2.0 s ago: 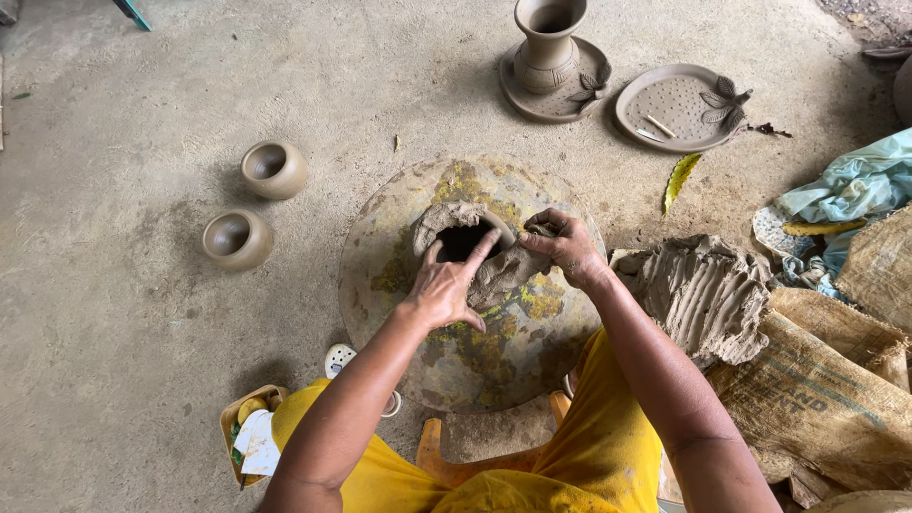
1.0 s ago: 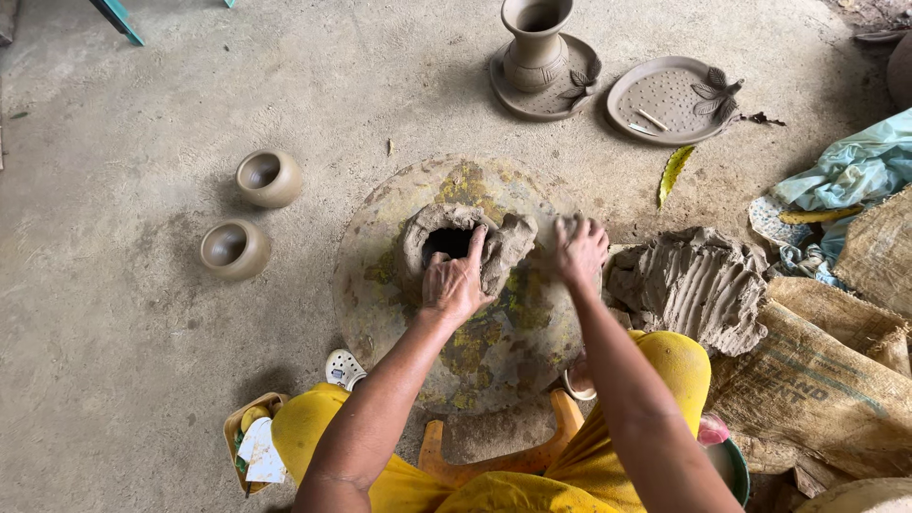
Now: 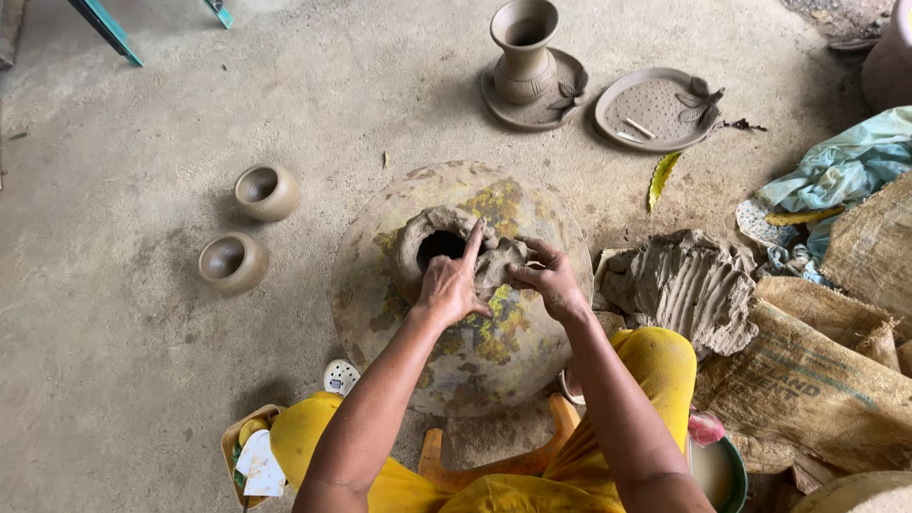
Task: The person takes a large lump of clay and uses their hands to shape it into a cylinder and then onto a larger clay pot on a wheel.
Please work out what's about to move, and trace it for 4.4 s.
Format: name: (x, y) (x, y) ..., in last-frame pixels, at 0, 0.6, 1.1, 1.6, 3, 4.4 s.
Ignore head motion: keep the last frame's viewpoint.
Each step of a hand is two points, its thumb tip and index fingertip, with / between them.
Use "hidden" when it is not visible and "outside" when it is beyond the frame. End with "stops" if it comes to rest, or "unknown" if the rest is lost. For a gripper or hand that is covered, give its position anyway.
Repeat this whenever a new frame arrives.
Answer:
left hand: (489, 315)/(471, 221) (465, 287)/(472, 224) (457, 286)/(469, 226) (467, 288)/(472, 223) (491, 305)/(486, 221) (488, 301)/(475, 221)
right hand: (516, 257)/(518, 231) (509, 268)/(517, 251) (502, 285)/(514, 267) (495, 277)/(490, 252) (564, 242)/(599, 204) (519, 270)/(551, 248)

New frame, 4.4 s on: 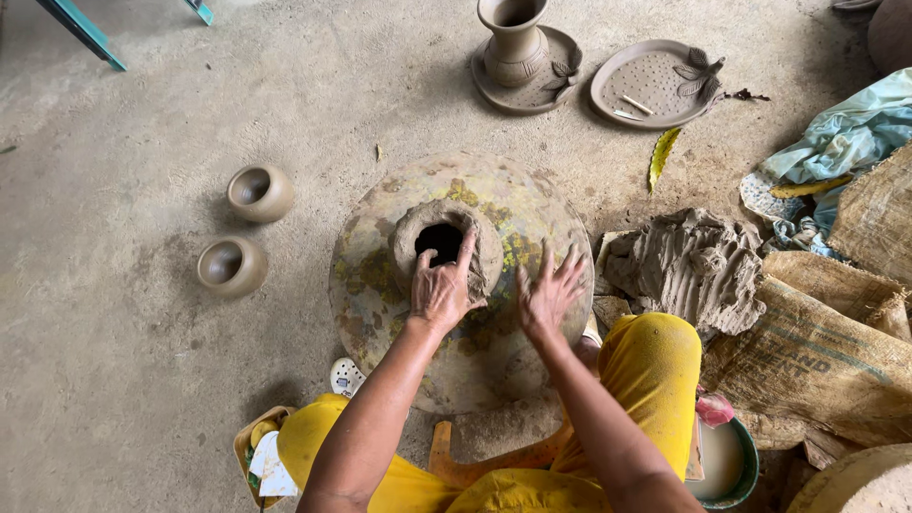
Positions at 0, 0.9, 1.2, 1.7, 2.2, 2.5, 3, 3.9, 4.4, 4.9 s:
left hand: (485, 304)/(466, 224) (474, 318)/(471, 228) (484, 327)/(472, 221) (486, 326)/(469, 229) (487, 327)/(472, 229) (445, 295)/(406, 244) (414, 279)/(390, 255) (363, 323)/(314, 322) (368, 342)/(354, 354) (376, 362)/(358, 374)
right hand: (517, 269)/(548, 244) (516, 280)/(550, 256) (517, 283)/(552, 259) (533, 271)/(572, 250) (528, 295)/(572, 271) (503, 250)/(514, 215) (459, 217)/(450, 198) (510, 233)/(504, 225) (523, 240)/(495, 219) (515, 275)/(507, 256)

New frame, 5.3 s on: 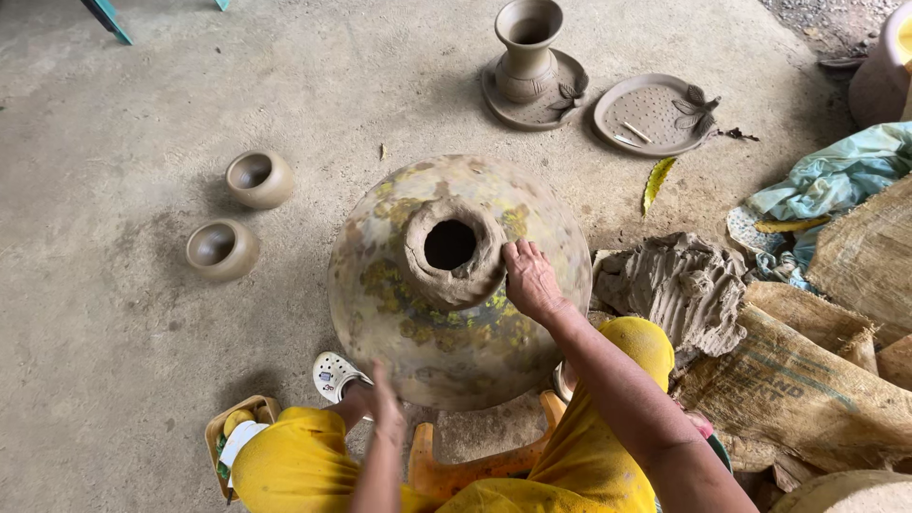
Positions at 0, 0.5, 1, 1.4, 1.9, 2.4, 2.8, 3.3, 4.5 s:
rough-rimmed unfinished clay pot: (453, 254) (453, 254) (450, 262) (445, 254) (453, 257) (453, 257) (453, 257) (457, 260) (468, 277)
left hand: (376, 365)/(376, 362) (382, 367)/(351, 378) (470, 306)/(454, 261) (478, 294)/(445, 251) (362, 320)/(321, 325) (391, 322)/(365, 301) (399, 287)/(409, 281) (403, 286)/(401, 272) (364, 338)/(376, 314)
right hand: (517, 273)/(511, 256) (513, 274)/(507, 260) (522, 272)/(507, 257) (492, 333)/(501, 328) (517, 243)/(516, 228) (520, 262)/(509, 240) (518, 271)/(509, 247) (520, 270)/(515, 243) (586, 319)/(597, 319)

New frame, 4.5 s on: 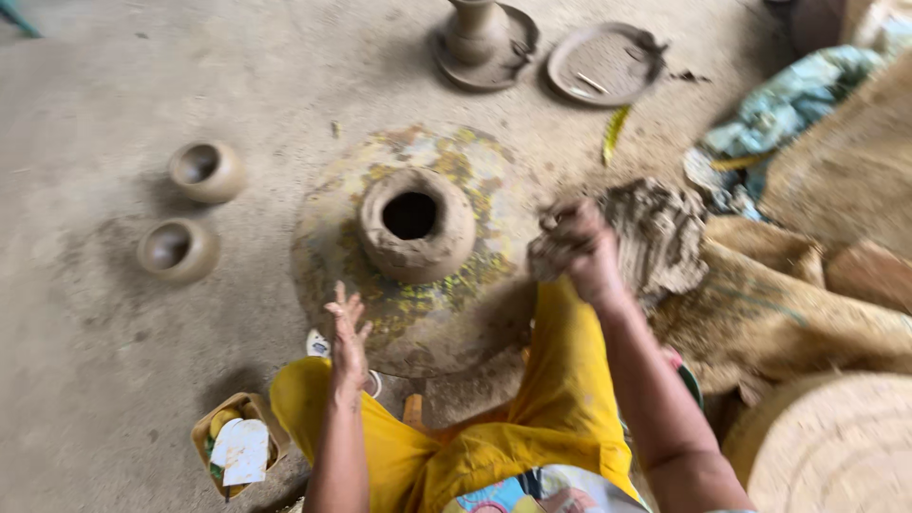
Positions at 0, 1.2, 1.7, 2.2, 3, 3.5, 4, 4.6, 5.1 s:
left hand: (328, 307)/(339, 283) (373, 190)/(381, 169) (389, 248)/(328, 218) (449, 267)/(355, 227) (446, 262)/(356, 226) (442, 267)/(358, 228) (423, 254)/(361, 226) (375, 257)/(341, 226) (379, 217)/(357, 191)
right hand: (538, 246)/(547, 244) (444, 202)/(454, 173) (468, 189)/(478, 153) (415, 256)/(397, 239) (381, 226)/(373, 212) (425, 251)/(421, 243) (401, 220)/(389, 212) (443, 249)/(420, 235) (442, 217)/(452, 201)

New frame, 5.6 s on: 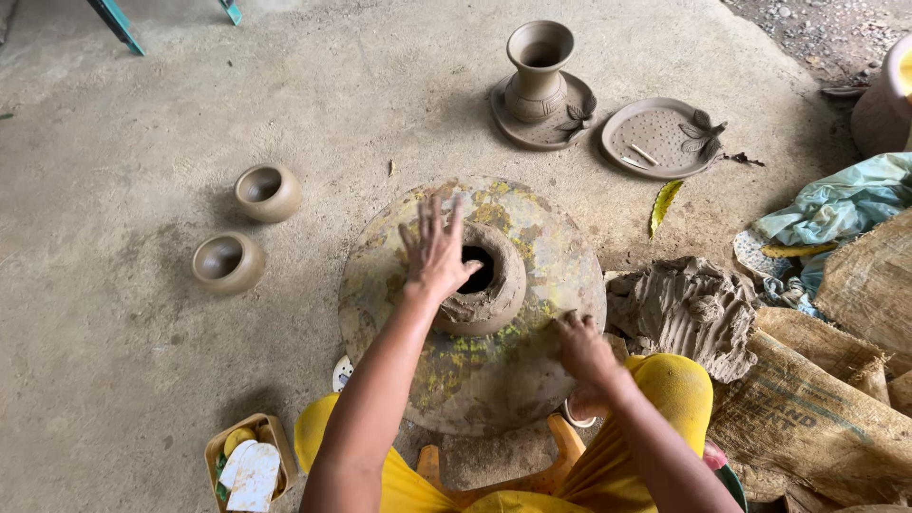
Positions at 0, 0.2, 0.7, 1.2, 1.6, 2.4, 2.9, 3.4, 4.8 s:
left hand: (480, 263)/(442, 192) (475, 260)/(496, 191) (464, 229)/(498, 187) (463, 234)/(497, 198) (457, 235)/(486, 195) (452, 251)/(460, 207) (456, 249)/(475, 198) (455, 245)/(482, 199) (467, 231)/(477, 176)
right hand: (546, 349)/(550, 313) (541, 380)/(550, 329) (517, 414)/(539, 388) (526, 338)/(528, 334) (529, 352)/(544, 350) (544, 346)/(549, 336) (547, 347)/(550, 330) (536, 343)/(549, 329) (527, 349)/(545, 335)

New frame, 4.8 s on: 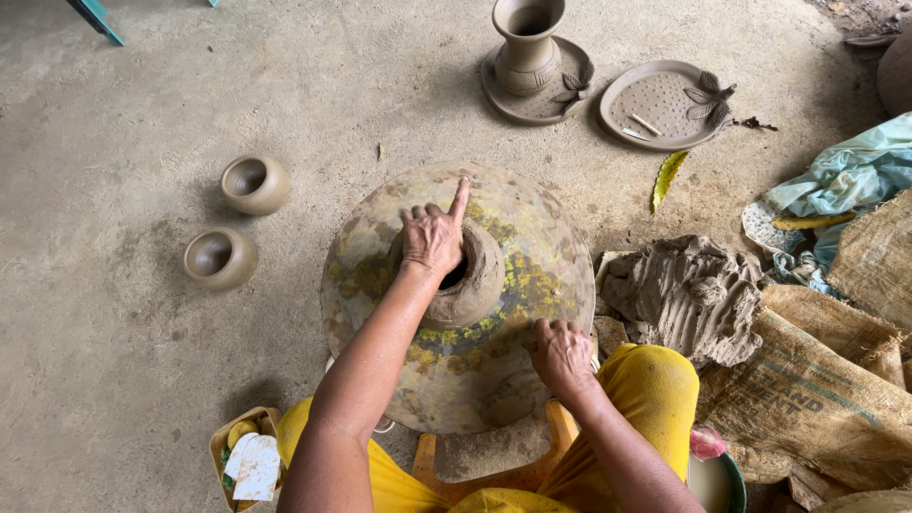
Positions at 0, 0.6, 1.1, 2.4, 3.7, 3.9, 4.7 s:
left hand: (455, 225)/(459, 170) (455, 233)/(461, 168) (459, 227)/(490, 183) (456, 231)/(465, 180) (452, 245)/(457, 185) (452, 227)/(475, 181) (447, 216)/(461, 178)

